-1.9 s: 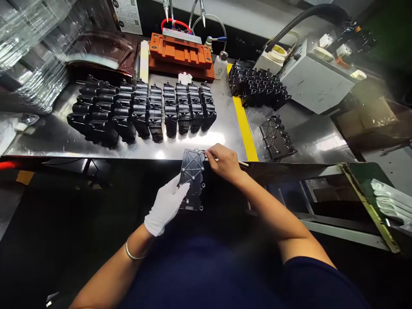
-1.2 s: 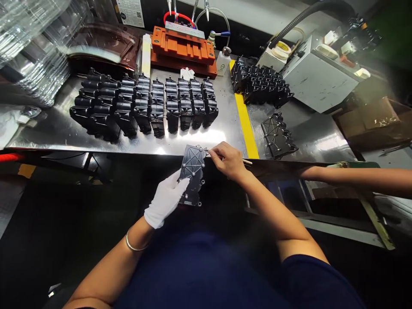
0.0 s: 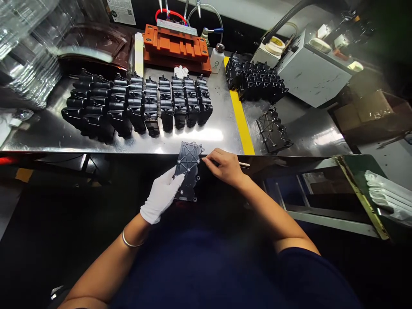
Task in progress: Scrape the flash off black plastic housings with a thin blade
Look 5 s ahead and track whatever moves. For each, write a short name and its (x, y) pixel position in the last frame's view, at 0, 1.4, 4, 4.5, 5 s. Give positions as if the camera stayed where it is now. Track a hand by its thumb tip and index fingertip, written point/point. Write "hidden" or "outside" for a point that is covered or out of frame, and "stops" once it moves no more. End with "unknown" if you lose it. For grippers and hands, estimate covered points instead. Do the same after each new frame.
black plastic housing: (188, 172) (187, 170) (160, 169) (142, 189) (126, 175)
thin metal scraping blade: (225, 160) (219, 173) (198, 183) (188, 183) (199, 196)
left hand: (186, 174)/(186, 166) (185, 173)/(185, 164) (166, 167)/(160, 160) (175, 177)/(139, 161) (152, 175)/(147, 165)
right hand: (204, 159)/(206, 164) (202, 166)/(203, 171) (188, 188)/(191, 171) (190, 188)/(186, 187) (194, 199)/(191, 194)

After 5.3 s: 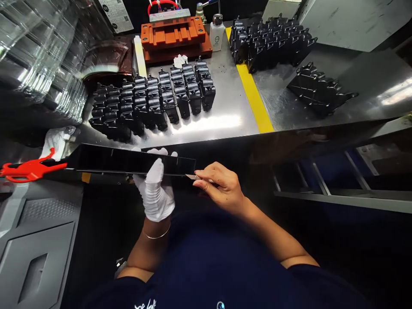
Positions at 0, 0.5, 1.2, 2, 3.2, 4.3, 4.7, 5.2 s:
black plastic housing: (136, 162) (170, 161) (196, 183) (189, 211) (195, 174) (197, 178) (197, 183) (203, 194)
thin metal scraping blade: (203, 179) (211, 188) (228, 138) (241, 155) (234, 162) (227, 172) (245, 165) (237, 190)
left hand: (160, 160)/(144, 150) (165, 155)/(173, 156) (201, 189)/(202, 171) (193, 204)/(205, 200) (201, 188)/(184, 164) (200, 187)/(189, 172) (192, 193)/(192, 178) (197, 198)/(198, 183)
right hand: (197, 183)/(192, 176) (205, 188)/(200, 183) (216, 146)/(215, 145) (224, 176)/(219, 172) (214, 173)/(223, 166) (226, 175)/(228, 176) (221, 170)/(229, 176) (229, 199)/(250, 196)

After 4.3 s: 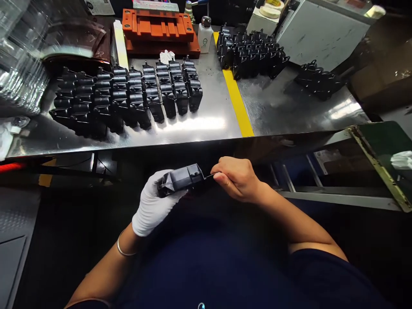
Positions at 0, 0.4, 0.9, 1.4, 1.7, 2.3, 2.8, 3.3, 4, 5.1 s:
black plastic housing: (182, 180) (182, 186) (187, 197) (187, 198) (188, 196) (187, 184) (165, 175) (169, 179) (167, 179) (173, 181)
thin metal scraping blade: (212, 175) (229, 168) (221, 192) (222, 176) (211, 186) (207, 182) (196, 176) (197, 168) (201, 175) (208, 182)
left hand: (184, 190)/(173, 174) (176, 196)/(176, 181) (181, 202)/(183, 186) (185, 200)/(190, 188) (188, 194)/(191, 186) (189, 191)/(189, 172) (167, 175)/(171, 166) (166, 176)/(172, 167) (165, 176)/(171, 166) (175, 182)/(178, 170)
right hand: (211, 178)/(213, 178) (206, 172)/(214, 178) (214, 203)/(233, 198) (205, 214)/(217, 191) (202, 210)/(213, 186) (193, 191)/(194, 181) (191, 172)/(187, 170) (193, 172)/(190, 169) (196, 176)/(198, 177) (198, 202)/(210, 193)

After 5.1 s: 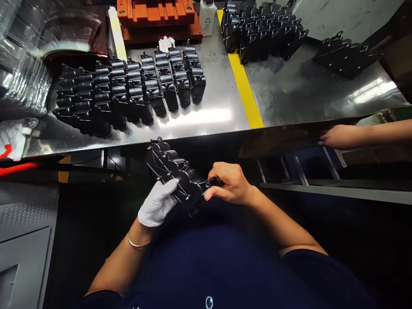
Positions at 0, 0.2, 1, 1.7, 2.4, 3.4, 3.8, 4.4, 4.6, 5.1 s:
black plastic housing: (177, 178) (178, 176) (175, 188) (171, 173) (176, 180) (181, 181) (191, 187) (171, 171) (180, 175) (177, 175)
thin metal scraping blade: (214, 179) (208, 182) (226, 159) (217, 168) (219, 164) (227, 161) (229, 176) (197, 164) (205, 172) (206, 173)
right hand: (203, 200)/(215, 190) (202, 191)/(215, 186) (209, 168)/(205, 151) (200, 159)/(199, 165) (218, 165)/(217, 164) (207, 171)/(214, 171) (218, 191)/(231, 196) (196, 168)/(192, 176) (208, 167)/(197, 173) (205, 176)/(197, 176)

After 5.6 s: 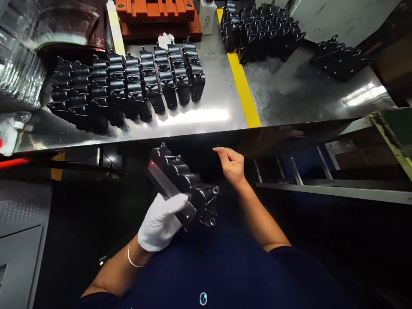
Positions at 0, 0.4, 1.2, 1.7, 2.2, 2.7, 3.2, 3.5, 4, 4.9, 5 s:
black plastic housing: (182, 187) (178, 170) (149, 165) (160, 166) (174, 170) (181, 176) (183, 174) (181, 174) (184, 173) (185, 192) (190, 198)
thin metal scraping blade: (218, 149) (206, 158) (204, 168) (221, 165) (229, 179) (228, 166) (229, 163) (232, 165) (226, 182) (221, 177) (219, 182)
left hand: (182, 184)/(177, 171) (179, 179)/(175, 167) (182, 173)/(160, 147) (180, 169)/(177, 162) (184, 173)/(188, 167) (184, 177)/(190, 175) (186, 176)/(192, 174) (185, 175)/(191, 172) (182, 174)/(190, 169) (175, 173)/(177, 181) (184, 179)/(182, 190)
right hand: (217, 153)/(208, 155) (211, 159)/(202, 159) (202, 169)/(197, 177) (207, 164)/(204, 167) (207, 190)/(217, 193) (200, 200)/(219, 182) (202, 198)/(222, 182) (202, 196)/(222, 183) (206, 205)/(211, 176) (201, 180)/(193, 176) (200, 182)/(194, 180)

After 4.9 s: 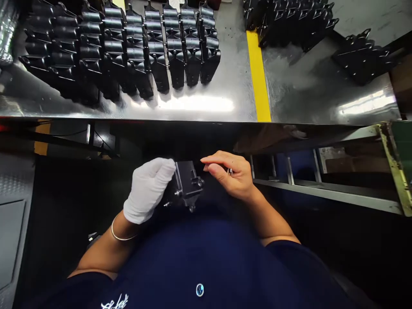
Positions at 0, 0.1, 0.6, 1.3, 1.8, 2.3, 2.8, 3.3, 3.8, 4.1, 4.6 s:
black plastic housing: (185, 184) (191, 191) (190, 200) (187, 185) (191, 188) (192, 193) (192, 188) (188, 186) (191, 188) (192, 194) (192, 185)
thin metal scraping blade: (229, 172) (224, 177) (225, 163) (219, 170) (203, 176) (211, 189) (206, 184) (228, 181) (210, 189) (209, 191) (223, 176)
left hand: (176, 162)/(177, 171) (186, 170)/(182, 181) (192, 177)/(184, 192) (181, 162)/(174, 180) (185, 168)/(180, 182) (188, 166)/(179, 183) (187, 165)/(173, 183) (186, 162)/(168, 182) (186, 165)/(178, 181) (192, 174)/(185, 187) (190, 166)/(176, 184)
right hand: (206, 173)/(197, 167) (205, 174)/(198, 172) (202, 166)/(201, 165) (220, 158)/(207, 163) (204, 175)/(202, 184) (214, 183)/(211, 195) (208, 180)/(205, 189) (219, 195)/(213, 194) (200, 205)/(218, 194) (202, 210)/(216, 194) (201, 197)/(213, 185)

